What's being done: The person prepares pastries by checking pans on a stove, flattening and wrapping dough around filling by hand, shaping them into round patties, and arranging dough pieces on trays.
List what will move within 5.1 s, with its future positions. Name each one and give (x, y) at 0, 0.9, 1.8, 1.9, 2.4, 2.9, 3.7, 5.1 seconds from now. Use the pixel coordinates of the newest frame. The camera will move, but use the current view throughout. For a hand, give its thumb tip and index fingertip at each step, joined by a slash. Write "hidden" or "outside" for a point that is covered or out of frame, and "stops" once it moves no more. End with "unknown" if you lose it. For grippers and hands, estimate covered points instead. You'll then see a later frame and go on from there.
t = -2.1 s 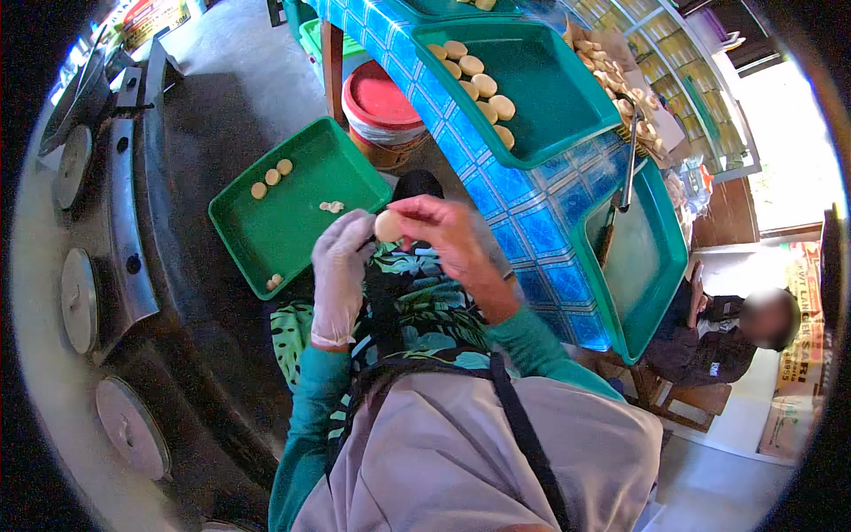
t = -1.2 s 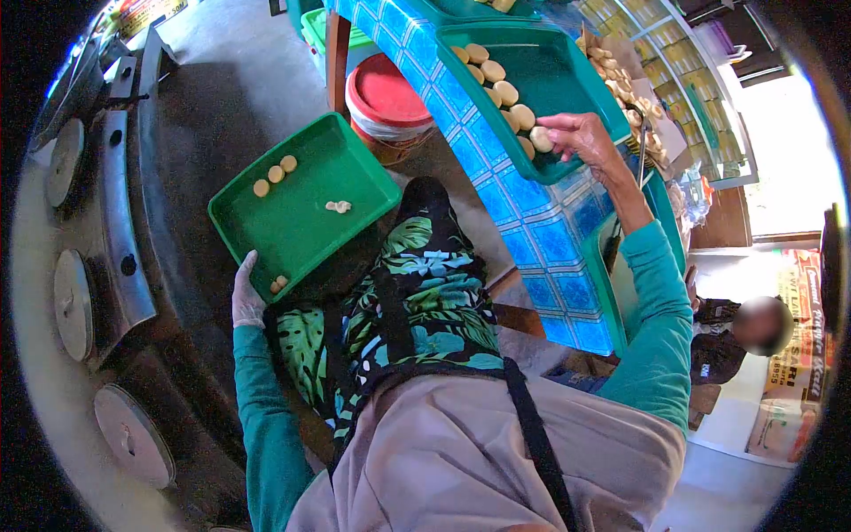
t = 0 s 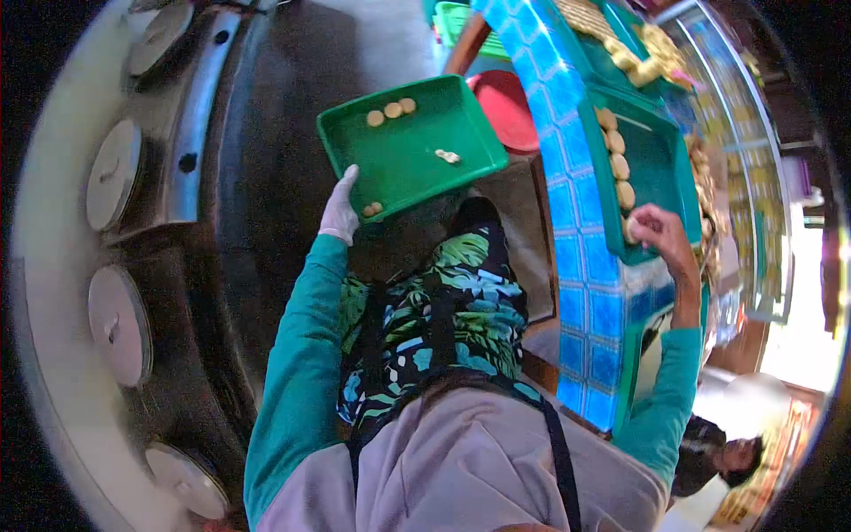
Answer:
gray metal pan lid: (113, 174) (113, 174) (149, 73) (170, 45) (117, 186) (118, 174) stops
left hand: (354, 170)/(364, 166) (202, 337)/(207, 329) (287, 471)/(290, 462) (287, 465)/(292, 457) (205, 416)/(212, 412) (328, 433)/(337, 432) (296, 490)/(298, 485) (238, 285)/(247, 280)
right hand: (633, 227)/(631, 223) (183, 107)/(169, 113) (130, 77)/(145, 54) (147, 51)/(163, 31) (102, 190)/(107, 176) (79, 260)/(79, 254) (101, 346)/(98, 331) (400, 228)/(400, 236)

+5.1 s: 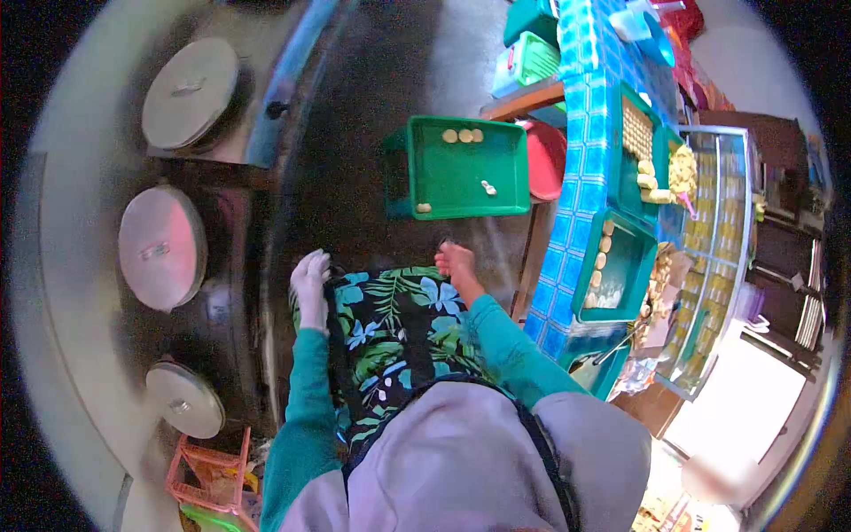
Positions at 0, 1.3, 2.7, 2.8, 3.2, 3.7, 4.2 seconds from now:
green plastic tray: (468, 168) (432, 202) (435, 211) stops
white dough scrap: (488, 188) (488, 188) (455, 231) (425, 237) (448, 249) (478, 265) (478, 265)
small pale dough piece: (427, 207) (427, 207) (427, 207) (427, 207) (427, 207) (398, 254) (457, 224)
left hand: (318, 257)/(322, 251) (358, 189)/(362, 192) (398, 240)/(402, 229) (375, 228)/(384, 217) (358, 226)/(376, 213) (363, 225)/(379, 211) (428, 272)/(438, 256)
right hand: (443, 243)/(440, 247) (450, 275)/(445, 273) (447, 218)/(449, 218) (416, 221)/(417, 220) (463, 242)/(463, 241) (400, 254)/(399, 248) (456, 224)/(462, 226)

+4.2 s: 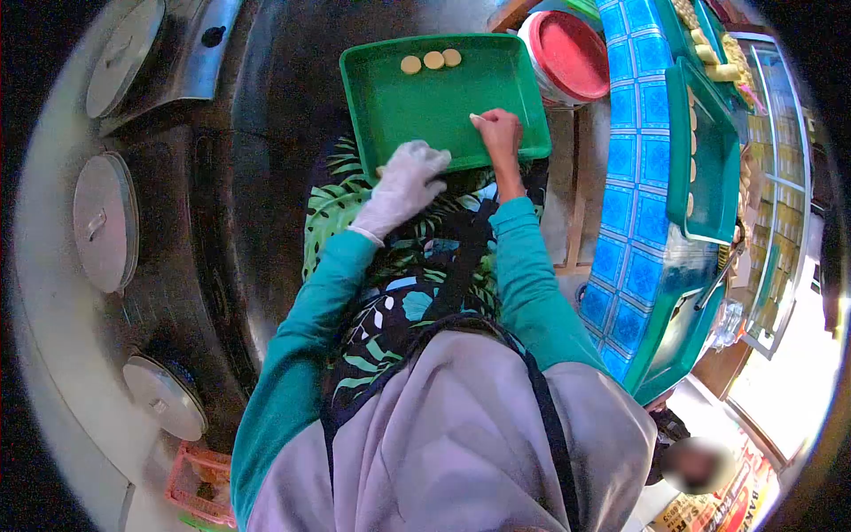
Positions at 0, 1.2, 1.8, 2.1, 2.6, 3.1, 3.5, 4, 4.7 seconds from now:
small pale dough piece: (473, 118) (431, 109) (447, 114) (443, 115) (436, 116) (429, 117) (445, 113) stops
left hand: (437, 181)/(447, 153) (368, 132)/(376, 121) (434, 137)/(445, 105) (456, 146)/(451, 114) (435, 152)/(434, 148) (430, 152)/(433, 143) (453, 143)/(444, 109) (447, 150)/(441, 121) (428, 117)/(421, 109)
right hand: (472, 117)/(482, 119) (434, 109)/(432, 109) (466, 133)/(457, 117) (456, 72)/(451, 48) (440, 76)/(420, 52) (432, 72)/(417, 49) (480, 125)/(457, 106) (474, 134)/(459, 116) (450, 61)/(455, 46)

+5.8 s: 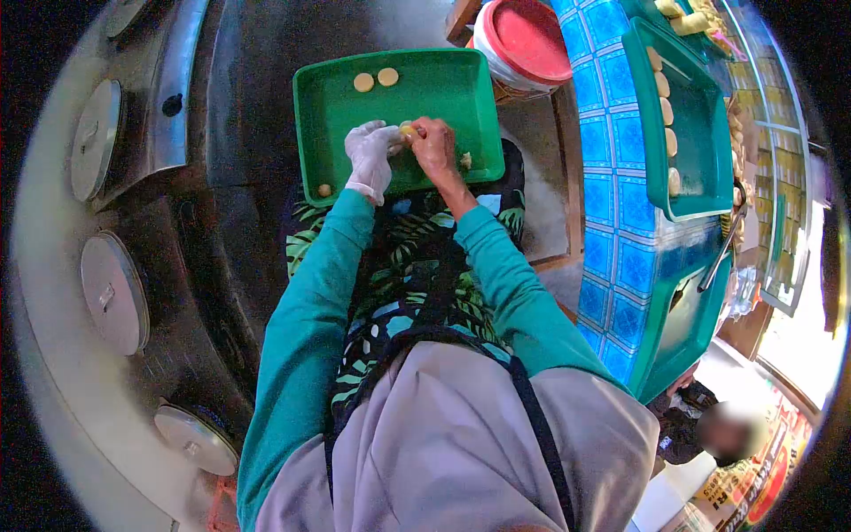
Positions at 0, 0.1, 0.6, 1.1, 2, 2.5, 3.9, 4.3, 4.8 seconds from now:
round yellow filling disc: (407, 132) (410, 133) (406, 135) (411, 135) (403, 158) (415, 194) (434, 192) (430, 191) (425, 194)
left hand: (395, 128)/(386, 121) (396, 127)/(395, 124) (390, 141)/(393, 139) (399, 126)/(401, 123) (397, 153)/(402, 148) (416, 182)/(419, 157) (422, 183)/(431, 177) (429, 184)/(433, 178) (419, 176)/(426, 173)
right hand: (408, 133)/(411, 128) (407, 132)/(410, 128) (408, 131)/(408, 127) (417, 129)/(415, 126) (418, 168)/(418, 154) (425, 184)/(421, 172) (446, 187)/(439, 177) (443, 182)/(438, 175) (438, 202)/(438, 194)

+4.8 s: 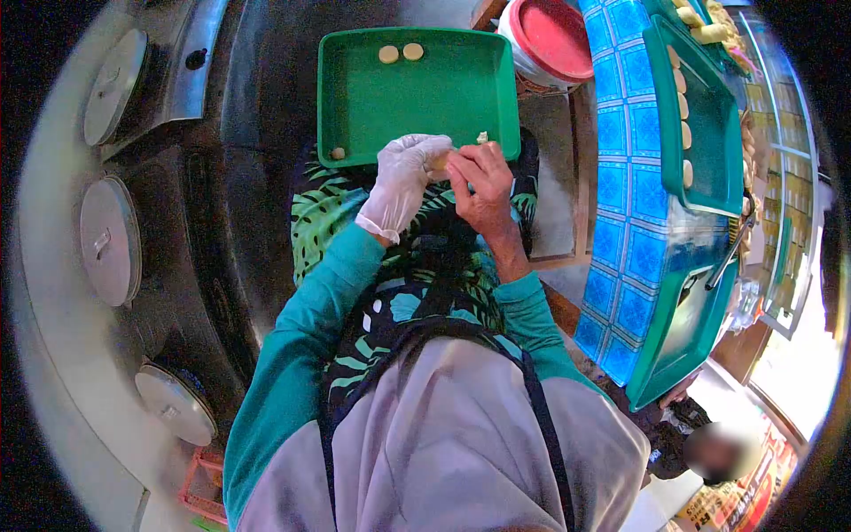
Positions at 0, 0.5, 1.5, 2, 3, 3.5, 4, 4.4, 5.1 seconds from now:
round yellow filling disc: (441, 160) (453, 160) (436, 151) (452, 151) (451, 147) (451, 138) (459, 147) (459, 154) (479, 148)
left hand: (438, 141)/(444, 140) (449, 148)/(459, 147) (422, 119)/(451, 115) (449, 136)/(463, 129) (443, 133)/(459, 126) (436, 130)/(452, 123) (449, 141)/(454, 127) (455, 149)/(449, 127) (475, 148)/(459, 121)
right hand: (454, 166)/(456, 158) (470, 154)/(464, 144) (477, 163)/(448, 119) (444, 163)/(477, 119) (441, 164)/(466, 112) (454, 147)/(476, 111) (456, 160)/(475, 125) (464, 156)/(469, 143) (484, 154)/(490, 140)

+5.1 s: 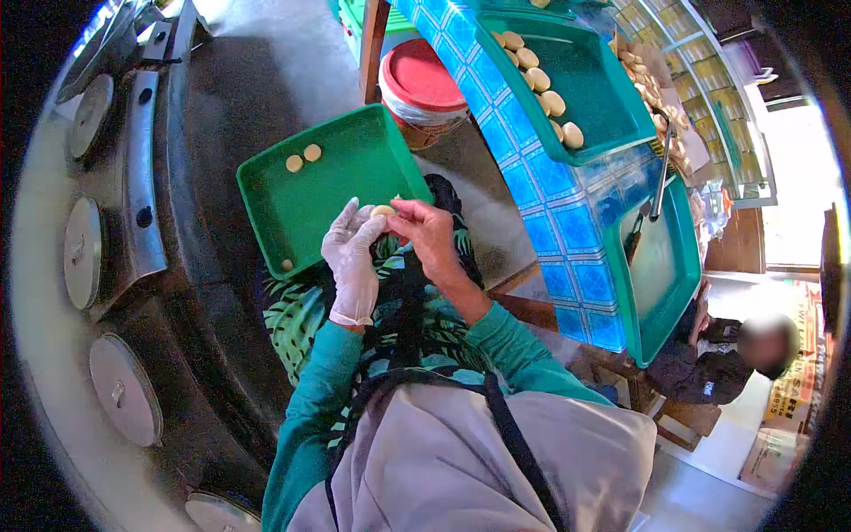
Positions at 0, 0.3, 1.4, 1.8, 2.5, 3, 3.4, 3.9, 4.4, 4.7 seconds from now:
small pale dough piece: (287, 263) (287, 263) (287, 263) (287, 263) (317, 225) (341, 197) (339, 200) (337, 203) (347, 193) (343, 195)
round yellow filling disc: (383, 215) (448, 190) (531, 41) stops
left hand: (377, 218)/(359, 201) (325, 198)/(344, 177) (215, 274)/(230, 235) (222, 268)/(240, 236) (222, 274)/(239, 294) (344, 231)/(329, 201) (352, 217)/(334, 192) (345, 240)/(343, 233) (353, 212)/(335, 189) (365, 220)/(346, 196)
right hand: (389, 218)/(391, 204) (465, 191)/(451, 161) (534, 33)/(535, 44) outside (285, 263)/(285, 256) (351, 199)/(347, 197) (334, 160)/(318, 143) (321, 170)/(298, 157) (369, 181)/(350, 177) (380, 187)/(352, 182)

